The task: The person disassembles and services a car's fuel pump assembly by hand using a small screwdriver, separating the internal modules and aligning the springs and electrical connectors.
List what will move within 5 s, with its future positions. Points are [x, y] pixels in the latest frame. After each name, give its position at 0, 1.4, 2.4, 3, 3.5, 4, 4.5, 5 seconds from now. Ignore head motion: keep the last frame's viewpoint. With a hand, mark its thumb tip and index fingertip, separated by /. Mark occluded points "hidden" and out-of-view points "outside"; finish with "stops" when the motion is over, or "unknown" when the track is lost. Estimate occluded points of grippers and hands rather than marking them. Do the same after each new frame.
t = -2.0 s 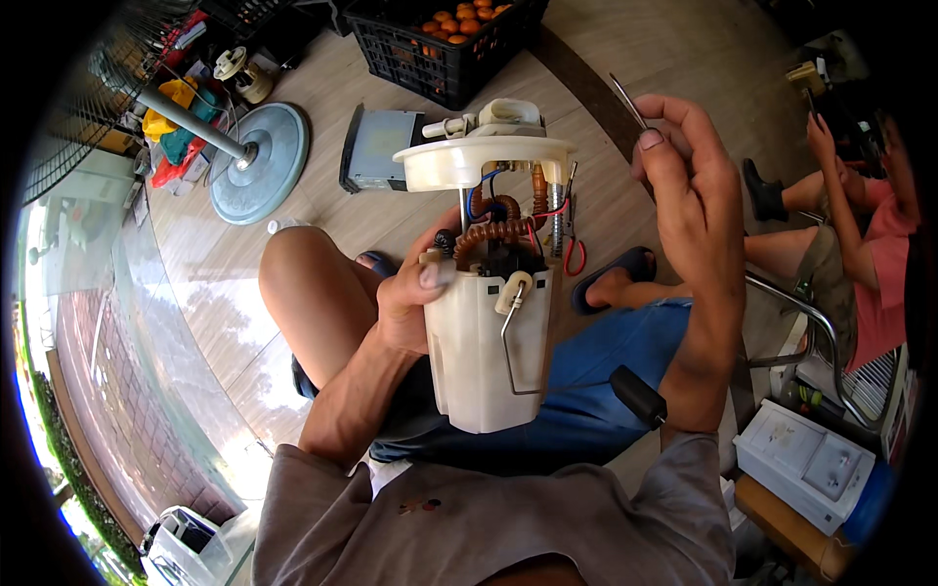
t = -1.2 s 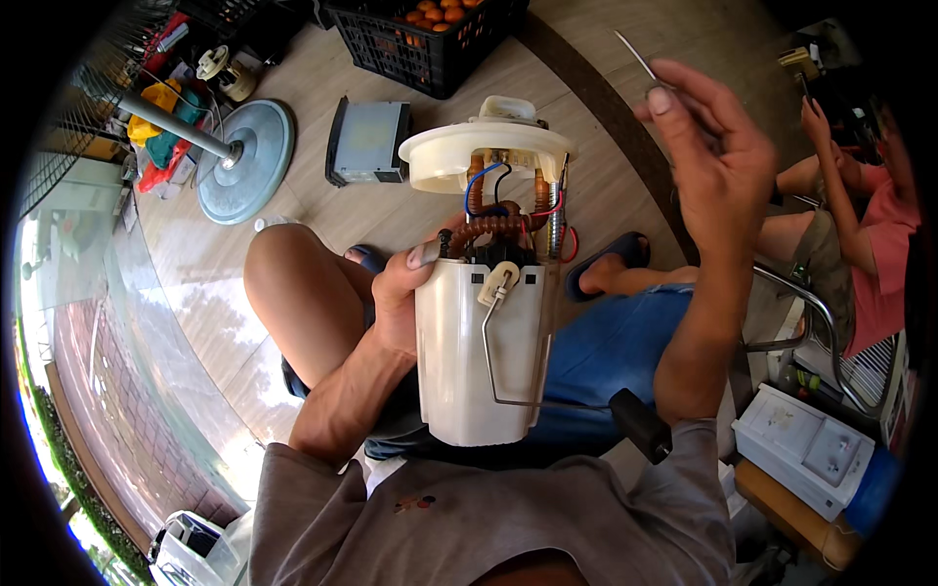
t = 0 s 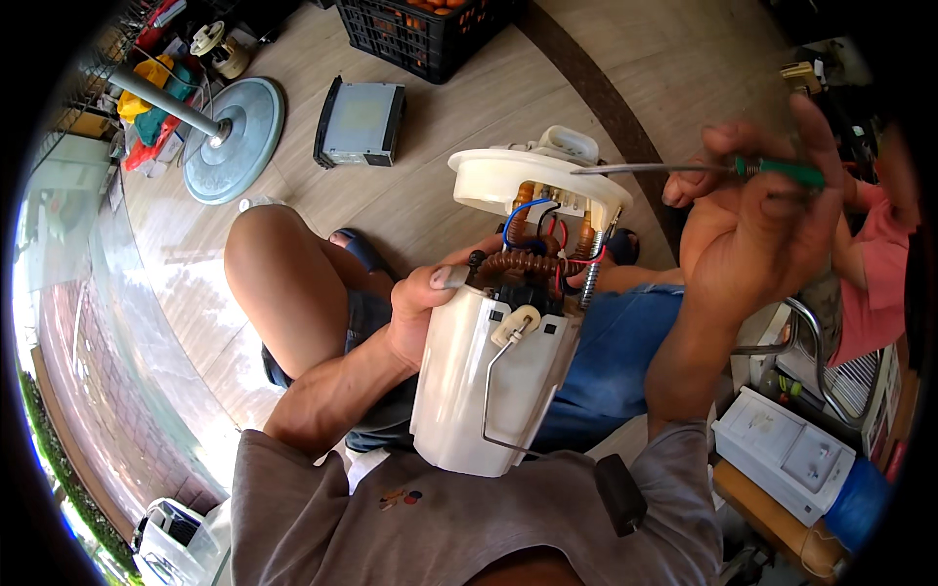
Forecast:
white plastic fuel pump assembly: [513, 305] [508, 294] [515, 295] [510, 288] [511, 279] [483, 261] [485, 262] [477, 263]
small green-handled screwdriver: [733, 167] [653, 189] [644, 182] [658, 176] [629, 177] [591, 178] [551, 196] [546, 191]
left hand: [437, 279]/[526, 245] [423, 255]/[534, 249] [436, 259]/[532, 238] [474, 299]/[523, 217] [524, 320]/[506, 212] [529, 277]/[483, 197] [491, 270]/[484, 197] [444, 242]/[483, 200]
right hand: [784, 189]/[793, 89] [676, 227]/[752, 95] [629, 191]/[692, 134] [696, 175]/[727, 123] [647, 166]/[680, 110] [605, 166]/[625, 120] [537, 207]/[556, 168] [541, 197]/[549, 169]

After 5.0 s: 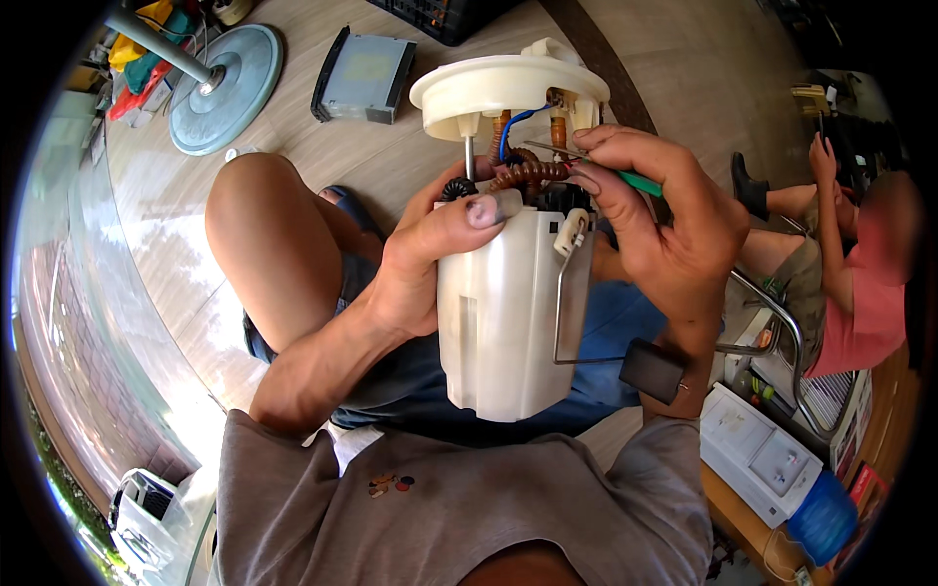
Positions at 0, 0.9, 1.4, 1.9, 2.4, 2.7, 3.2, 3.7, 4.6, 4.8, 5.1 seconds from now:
white plastic fuel pump assembly: [513, 234] [520, 239] [504, 325] [471, 366] [464, 375] [456, 363] [460, 359] [468, 358] [485, 358] stops
small green-handled screwdriver: [604, 168] [645, 189] [604, 312] [554, 351] [533, 360] [507, 340] [508, 338] [514, 339] [531, 336] stops
left hand: [492, 207]/[519, 166] [560, 279]/[531, 177] [531, 369]/[507, 266] [484, 386]/[484, 318] [447, 389]/[467, 321] [431, 381]/[451, 311] [433, 384]/[453, 313] [451, 384]/[466, 313] [495, 388]/[483, 309] [498, 387]/[491, 316] [501, 389]/[491, 322]
right hand: [596, 174]/[612, 146] [614, 187]/[645, 163] [564, 309]/[591, 293] [549, 356]/[557, 344] [526, 361]/[535, 358] [511, 352]/[526, 352] [517, 352]/[535, 361] [524, 349]/[537, 358] [534, 337]/[544, 339] stops

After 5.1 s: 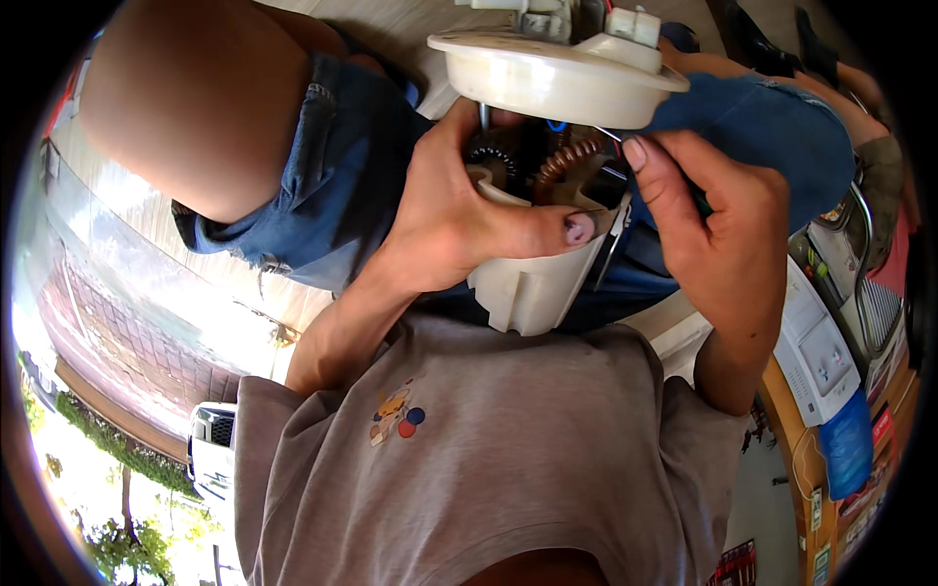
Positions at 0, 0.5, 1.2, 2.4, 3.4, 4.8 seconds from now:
small green-handled screwdriver: [627, 144] [614, 143] [650, 126] [667, 127] [612, 132] [596, 139]
left hand: [583, 227]/[549, 120] [588, 230]/[537, 125] [600, 210]/[544, 96] [585, 213]/[540, 109] [588, 209]/[534, 120] [575, 204]/[529, 125]
right hand: [635, 149]/[643, 149] [630, 151]/[636, 141] [662, 129]/[663, 117] [622, 136]/[628, 110] [617, 132]/[619, 120] [607, 139]/[609, 127]

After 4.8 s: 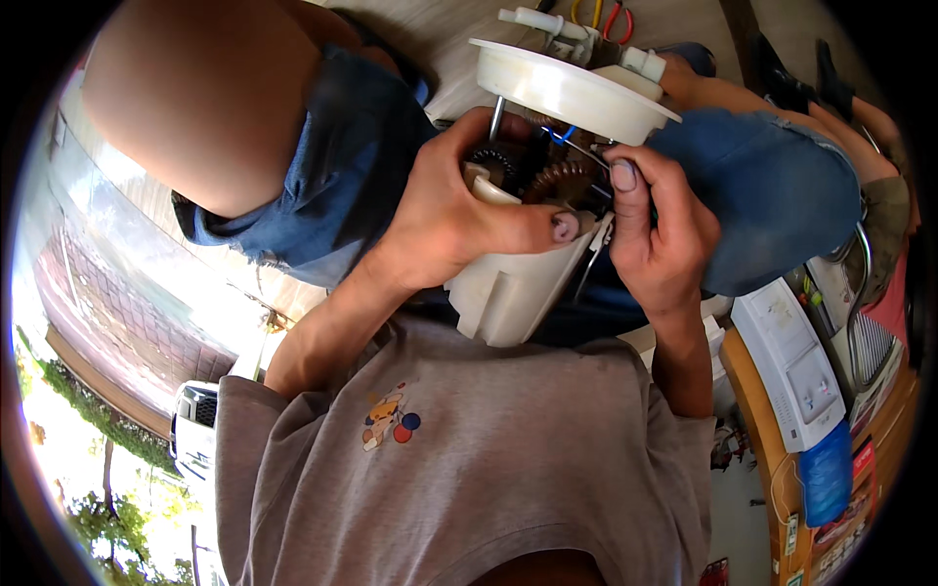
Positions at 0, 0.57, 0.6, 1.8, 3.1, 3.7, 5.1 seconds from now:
white plastic fuel pump assembly: [542, 188] [540, 197] [538, 197] [501, 192] [491, 211] [492, 200] [492, 202]
small green-handled screwdriver: [604, 163] [608, 186] [606, 186] [748, 157] hidden hidden hidden
left hand: [575, 228]/[537, 140] [565, 265]/[542, 141] [562, 265]/[539, 140] [447, 209]/[502, 121] [428, 227]/[437, 132] [457, 169]/[448, 98] [463, 159]/[460, 100]
right hand: [615, 163]/[619, 152] [618, 185]/[624, 174] [616, 185]/[622, 174] [755, 191]/[737, 126] [547, 173]/[535, 178] [568, 154]/[540, 168] [504, 270]/[547, 182]

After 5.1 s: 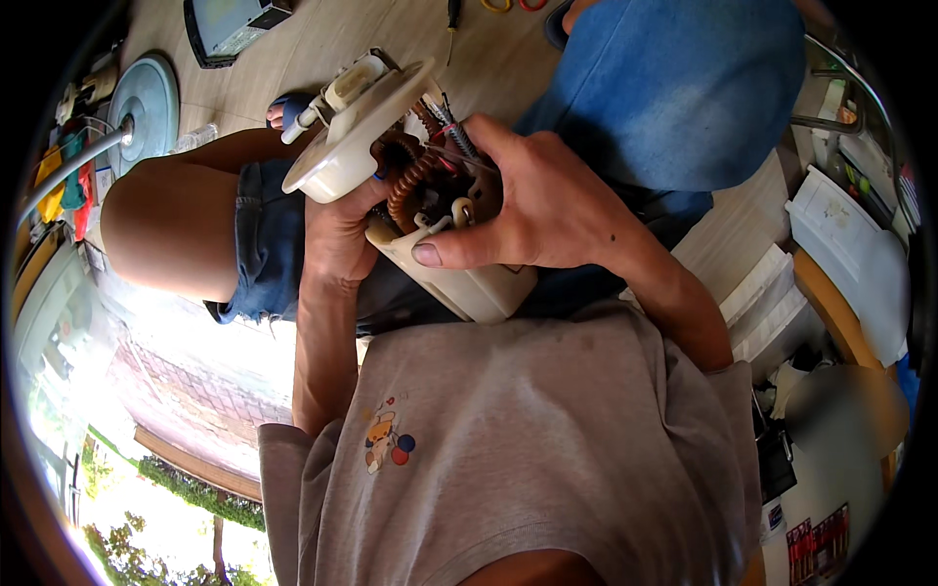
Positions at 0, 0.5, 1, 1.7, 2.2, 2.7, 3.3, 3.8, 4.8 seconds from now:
white plastic fuel pump assembly: [425, 202] [392, 203] [407, 133] [460, 128] [470, 134] [477, 148] [471, 168] [480, 169] [499, 184]
left hand: [386, 178]/[377, 131] [342, 181]/[364, 124] [362, 264]/[378, 83] [397, 271]/[403, 80] [444, 290]/[401, 101] [451, 326]/[409, 117] [464, 324]/[395, 138] [429, 302]/[402, 128] [367, 226]/[393, 142]
right hand: [432, 255]/[476, 163] [411, 260]/[408, 143] [477, 180]/[430, 34] [571, 178]/[489, 50] [576, 199]/[503, 68] [566, 237]/[495, 73] [556, 257]/[492, 91] [566, 239]/[492, 85] [576, 190]/[473, 102]

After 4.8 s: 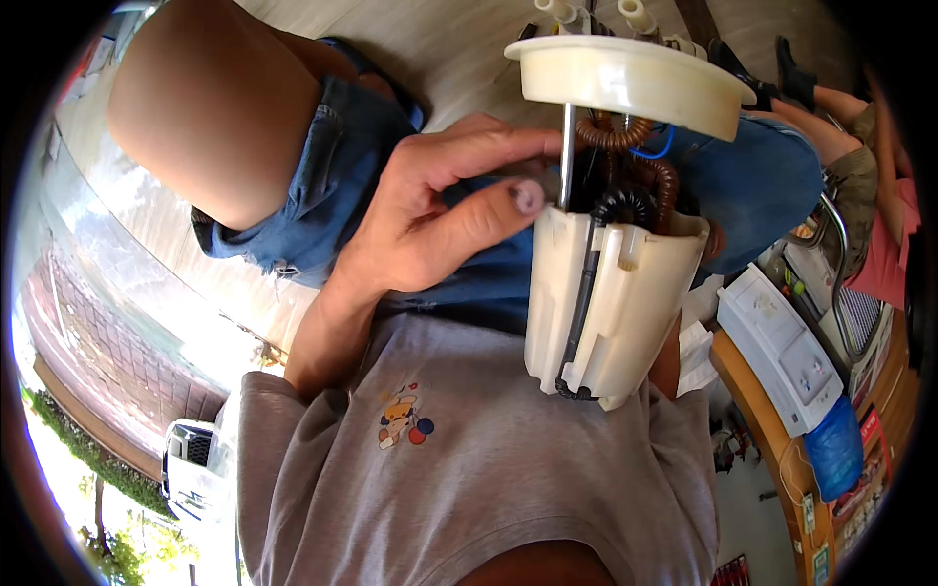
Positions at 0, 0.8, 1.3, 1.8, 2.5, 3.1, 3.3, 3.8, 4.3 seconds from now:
white plastic fuel pump assembly: [619, 220] [604, 213] [604, 212] [595, 213] [588, 222] [570, 205] [581, 221] [587, 238] [582, 249]
left hand: [529, 208]/[554, 144] [575, 177]/outside [595, 155]/[568, 6] [571, 152]/[535, 0] [548, 153]/[509, 4] [531, 119]/outside [551, 144]/outside [554, 161]/[474, 49] [557, 170]/[472, 76]
right hand: [666, 246]/[576, 137] [691, 244]/[568, 135] [680, 206]/[567, 146] [676, 196]/[564, 151] [675, 225]/[546, 172] [647, 198]/[537, 142] [668, 230]/[557, 131] [685, 272]/[575, 155] [646, 297]/[586, 201]

